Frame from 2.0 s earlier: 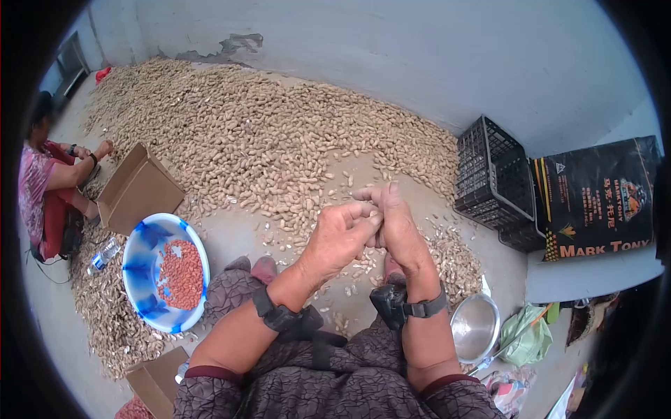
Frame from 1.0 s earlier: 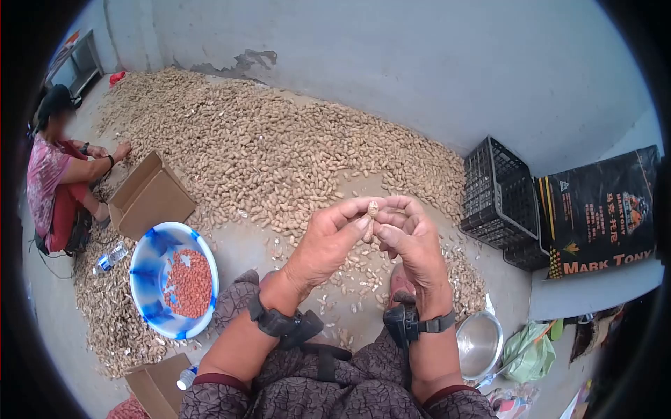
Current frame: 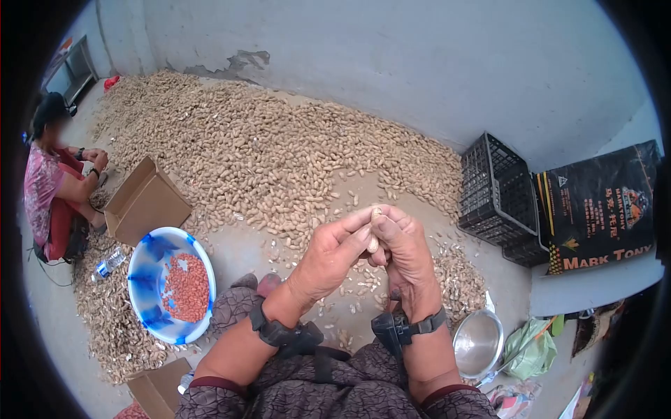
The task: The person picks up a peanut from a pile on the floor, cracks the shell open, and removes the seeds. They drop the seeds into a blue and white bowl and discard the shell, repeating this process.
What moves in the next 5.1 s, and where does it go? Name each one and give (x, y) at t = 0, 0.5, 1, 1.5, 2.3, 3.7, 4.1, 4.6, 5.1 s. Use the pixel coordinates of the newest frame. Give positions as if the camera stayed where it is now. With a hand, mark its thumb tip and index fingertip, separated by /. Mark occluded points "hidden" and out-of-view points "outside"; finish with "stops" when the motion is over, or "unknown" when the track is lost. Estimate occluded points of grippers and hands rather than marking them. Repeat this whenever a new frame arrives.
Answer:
peanut pod: (374, 229) (378, 220) (372, 227) (377, 244) (373, 239) (386, 239) (375, 231) stops
left hand: (369, 230)/(385, 211) (365, 227)/(374, 211) (370, 234)/(368, 222) (369, 237)/(369, 235) (352, 209)/(371, 232) (368, 242)/(375, 260) (362, 223)/(378, 234) (368, 227)/(383, 223) (360, 228)/(381, 230)
right hand: (374, 219)/(367, 222) (370, 234)/(369, 231) (363, 245)/(364, 241) (366, 256)/(364, 254) (377, 247)/(374, 236) (387, 246)/(382, 236) (378, 239)/(375, 222) (369, 239)/(364, 208) (363, 235)/(354, 221)

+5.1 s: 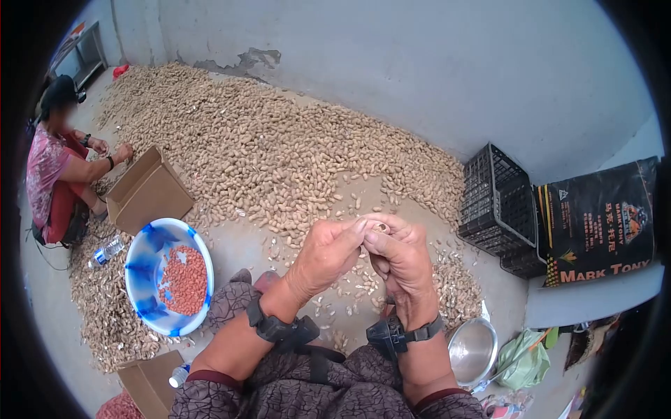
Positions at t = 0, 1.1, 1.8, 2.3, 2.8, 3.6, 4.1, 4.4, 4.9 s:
peanut pod: (381, 227) (365, 216) (388, 238) (351, 238) (369, 221) (363, 216) (376, 217) (370, 223) (373, 224)
left hand: (365, 227)/(385, 230) (357, 215)/(366, 215) (371, 249)/(364, 273) (348, 206)/(364, 232) (353, 207)/(374, 229) (356, 208)/(366, 223) (370, 214)/(371, 222) stops
right hand: (368, 234)/(360, 220) (370, 216)/(367, 223) (400, 221)/(387, 225) (359, 246)/(360, 236) (375, 224)/(371, 218) (363, 222)/(365, 227) (379, 222)/(373, 233) stops

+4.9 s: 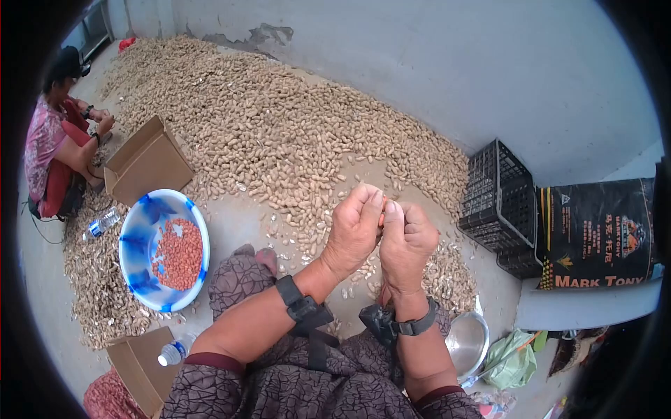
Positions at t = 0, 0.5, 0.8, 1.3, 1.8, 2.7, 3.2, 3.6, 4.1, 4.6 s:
peanut pod: (384, 203) (384, 201) (384, 206) (440, 211) hidden hidden hidden hidden hidden hidden
peanut pod: hidden hidden hidden hidden hidden (389, 206) (394, 213) (383, 207) (385, 205) (373, 204)
left hand: (380, 195)/(385, 202) (375, 191)/(386, 203) (379, 194)/(387, 210) (378, 199)/(385, 210) (410, 231)/(412, 236) (382, 198)/(389, 203) (394, 210)/(408, 213) (376, 200)/(401, 218) (382, 199)/(391, 201) (365, 193)/(377, 196)
right hand: (391, 206)/(384, 215) (389, 209)/(391, 208) (390, 212)/(393, 201) (445, 199)/(447, 204) (418, 186)/(393, 204) (392, 212)/(399, 206) (389, 219)/(379, 200) (387, 215)/(375, 202) (387, 206)/(385, 206) (382, 203)/(378, 209)

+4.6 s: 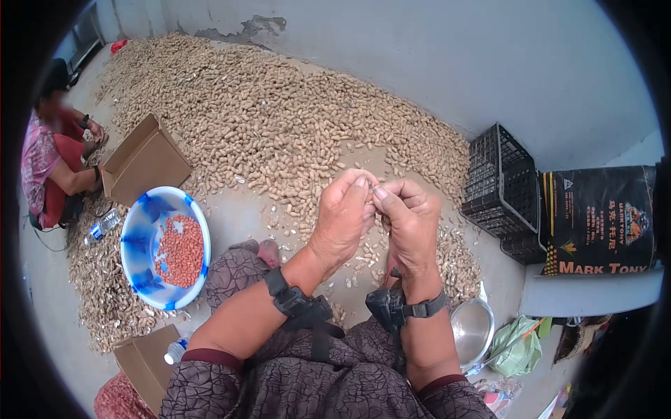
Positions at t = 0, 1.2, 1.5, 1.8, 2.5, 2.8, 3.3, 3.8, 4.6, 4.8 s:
peanut pod: (372, 192) (377, 207) hidden hidden hidden hidden hidden hidden hidden hidden
left hand: (364, 180)/(376, 183) (392, 214)/(397, 197) (353, 191)/(367, 196) (326, 179)/(346, 190) (333, 186)/(335, 195) (300, 190)/(311, 200) (320, 193)/(322, 203) (343, 194)/(346, 197) (348, 191)/(349, 196) (343, 191)/(345, 201)
right hand: (382, 190)/(377, 196) (386, 208)/(383, 207) (462, 186)/(464, 196) (457, 212)/(459, 216) (379, 249)/(374, 247) (387, 234)/(385, 236) (376, 258)/(375, 256) (368, 255)/(369, 255) (380, 234)/(381, 239) (361, 259)/(360, 258)

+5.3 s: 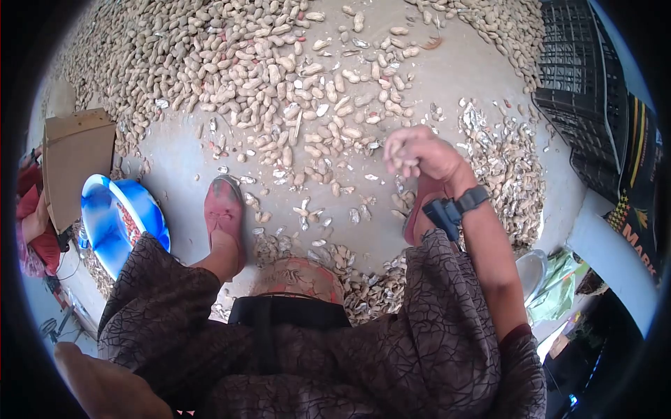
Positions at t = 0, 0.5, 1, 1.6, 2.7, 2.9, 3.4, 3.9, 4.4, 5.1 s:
handful of peanut pods: (410, 162) (424, 160) (439, 159) hidden hidden hidden outside outside hidden hidden
right hand: (397, 147)/(394, 159) (389, 153)/(393, 150) (421, 142)/(431, 149) unknown

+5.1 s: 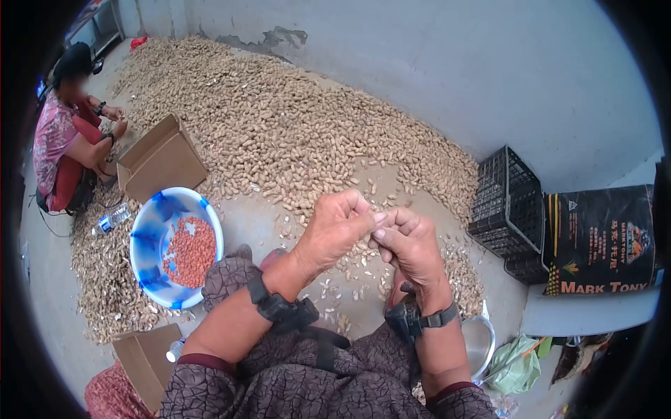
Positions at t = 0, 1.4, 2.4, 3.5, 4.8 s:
peanut pod: (377, 219) (390, 234) (373, 226) (406, 216) hidden
handful of peanut pods: hidden hidden hidden (402, 257) (399, 277)
left hand: (381, 216)/(373, 222) (382, 224)/(385, 233) (373, 229)/(370, 227) (375, 231)/(380, 226) (367, 223)/(374, 233)
right hand: (378, 228)/(376, 228) (396, 240)/(387, 243) (373, 239)/(372, 240) (394, 224)/(387, 223) (387, 237)/(378, 261)

